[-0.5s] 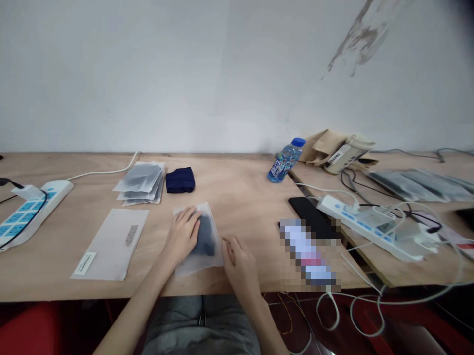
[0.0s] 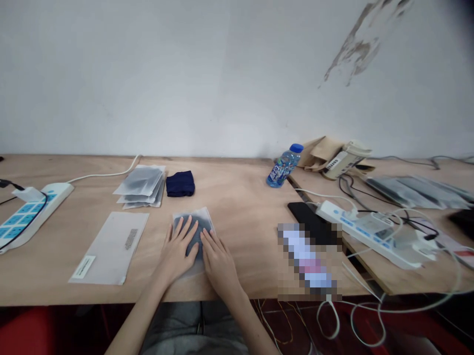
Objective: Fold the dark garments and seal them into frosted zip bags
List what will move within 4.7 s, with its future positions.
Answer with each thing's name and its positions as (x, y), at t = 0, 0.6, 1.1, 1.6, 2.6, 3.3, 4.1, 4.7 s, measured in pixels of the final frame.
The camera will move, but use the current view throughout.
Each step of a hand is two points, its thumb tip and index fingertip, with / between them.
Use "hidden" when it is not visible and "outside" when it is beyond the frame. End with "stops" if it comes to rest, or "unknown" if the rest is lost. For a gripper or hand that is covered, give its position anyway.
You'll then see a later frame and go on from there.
frosted zip bag with dark garment: (192, 242) (194, 242) (198, 201) (172, 192) (133, 179) stops
folded navy garment: (180, 183) (180, 183) (180, 183) (180, 183) (184, 196) (208, 255) (222, 263) (217, 262)
frosted zip bag with white label: (111, 247) (111, 247) (111, 247) (111, 247) (111, 247) (110, 246) (163, 236) (200, 222)
left hand: (196, 242)/(199, 222) (173, 238)/(176, 225) (162, 247)/(167, 230) (160, 247)/(167, 229) (161, 247)/(168, 233) (133, 251)/(130, 248) (159, 262)/(167, 254) (187, 242)/(197, 224)
right hand: (207, 249)/(199, 234) (208, 235)/(213, 237) (215, 196)/(217, 201) unknown

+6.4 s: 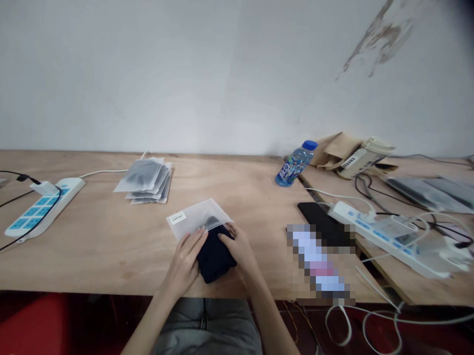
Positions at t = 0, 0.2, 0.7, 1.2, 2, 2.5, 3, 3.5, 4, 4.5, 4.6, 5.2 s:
folded navy garment: (215, 254) (214, 245) (216, 243) (218, 242) (215, 236) (213, 242) (213, 241) (211, 236) (212, 234) (209, 230) stops
left hand: (191, 255)/(208, 232) (193, 255)/(211, 235) (193, 255)/(212, 235) (202, 262)/(205, 235) (211, 258)/(200, 228) (198, 251)/(202, 234) (194, 242)/(202, 241) (192, 244)/(203, 240) (198, 243)/(209, 230) (197, 235)/(204, 230) (197, 234)/(203, 230) (202, 254)/(205, 231)
right hand: (221, 234)/(218, 222) (223, 228)/(221, 221) (235, 230)/(231, 226) (246, 263)/(238, 228) (235, 245)/(224, 218) (233, 247)/(229, 227) (234, 250)/(228, 227) (237, 244)/(221, 227) (231, 244)/(221, 228) (228, 237)/(218, 228) (227, 235)/(219, 228) (228, 251)/(222, 228)

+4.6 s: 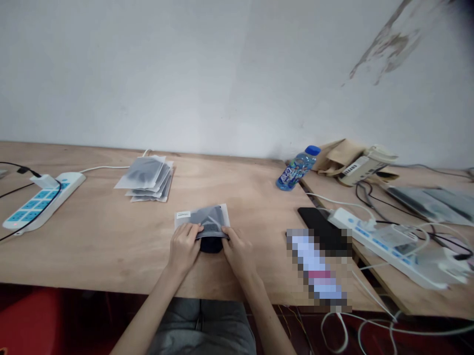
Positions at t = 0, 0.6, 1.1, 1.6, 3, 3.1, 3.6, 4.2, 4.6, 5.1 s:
frosted zip bag with white label: (203, 223) (204, 226) (203, 223) (205, 223) (204, 223) (203, 224) (200, 228) (201, 230) (205, 233) (201, 235)
left hand: (197, 235)/(203, 231) (201, 255)/(206, 232) (200, 239)/(205, 233) (198, 236)/(205, 229) (192, 241)/(195, 235) (192, 245)/(196, 235) (180, 251)/(185, 245) (187, 253)/(185, 267) (202, 262)/(201, 272) (206, 267)/(200, 278)
right hand: (227, 237)/(220, 229) (228, 253)/(223, 229) (224, 242)/(219, 235) (226, 238)/(224, 228) (221, 244)/(218, 229) (219, 246)/(218, 228) (219, 236)/(221, 227) (219, 236)/(222, 229) (226, 257)/(233, 252) (208, 263)/(208, 274)

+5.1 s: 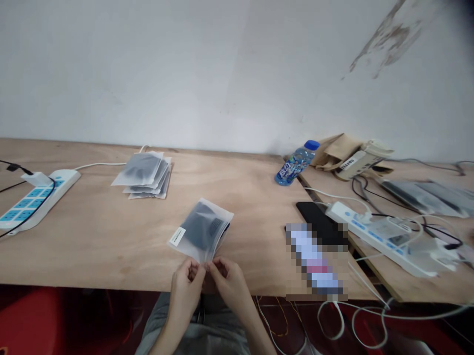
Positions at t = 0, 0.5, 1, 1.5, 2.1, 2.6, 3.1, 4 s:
folded navy garment: (204, 228) (201, 229) (201, 229) (203, 231) (203, 227) (204, 221) (204, 221) (200, 212)
frosted zip bag with white label: (201, 231) (200, 233) (199, 233) (200, 236) (201, 228) (201, 225) (201, 225) (200, 212)
left hand: (207, 262)/(202, 274) (202, 264)/(198, 274) (201, 266)/(197, 276) (199, 271)/(194, 278) (186, 230)/(187, 224) (203, 229)/(204, 212) (204, 228)/(205, 211) (179, 235)/(177, 218)
right hand: (210, 259)/(209, 269) (216, 233)/(220, 244) (220, 227)/(222, 237) (228, 218)/(231, 227) (226, 229)/(219, 222) (211, 229)/(208, 214) (210, 228)/(209, 215) (203, 239)/(199, 222)

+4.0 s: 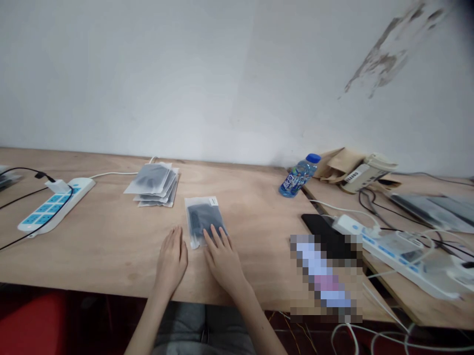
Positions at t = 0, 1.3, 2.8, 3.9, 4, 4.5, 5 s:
folded navy garment: (204, 221) (189, 191) stops
frosted zip bag with white label: (204, 221) (188, 190) stops
left hand: (184, 243)/(182, 226) (187, 243)/(187, 228) (204, 249)/(205, 256) (152, 212)/(151, 211) (149, 201)/(145, 193) (164, 195)/(167, 187) (167, 196)/(167, 188)
right hand: (207, 248)/(203, 230) (199, 212)/(197, 201) (222, 249)/(218, 256) (181, 203)/(181, 208) (174, 195)/(172, 202) (167, 193)/(170, 192) (192, 185)/(191, 190)

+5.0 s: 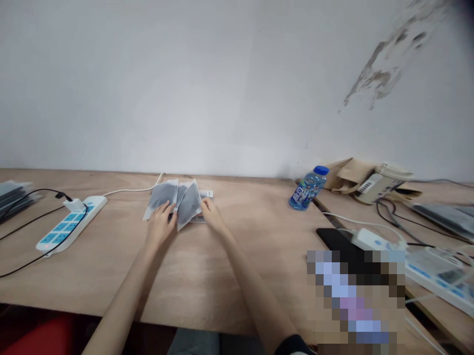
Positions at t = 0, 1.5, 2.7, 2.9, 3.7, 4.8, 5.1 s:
frosted zip bag: (189, 204) (217, 294) (229, 283) (231, 275) (228, 276) (185, 295) (148, 276)
folded black garment: (189, 204) (220, 290) (228, 282) (229, 269) (228, 268) (240, 260) (244, 269)
left hand: (175, 213)/(176, 204) (204, 256)/(201, 246) (189, 261)/(191, 261) (188, 256)/(189, 253) (203, 255)/(202, 246) (175, 247)/(177, 252) (154, 235)/(163, 235)
right hand: (200, 202)/(199, 206) (243, 265)/(237, 272) (268, 266)/(259, 269) (270, 268)/(261, 268) (233, 280)/(227, 256) (253, 249)/(254, 256) (264, 269)/(269, 282)

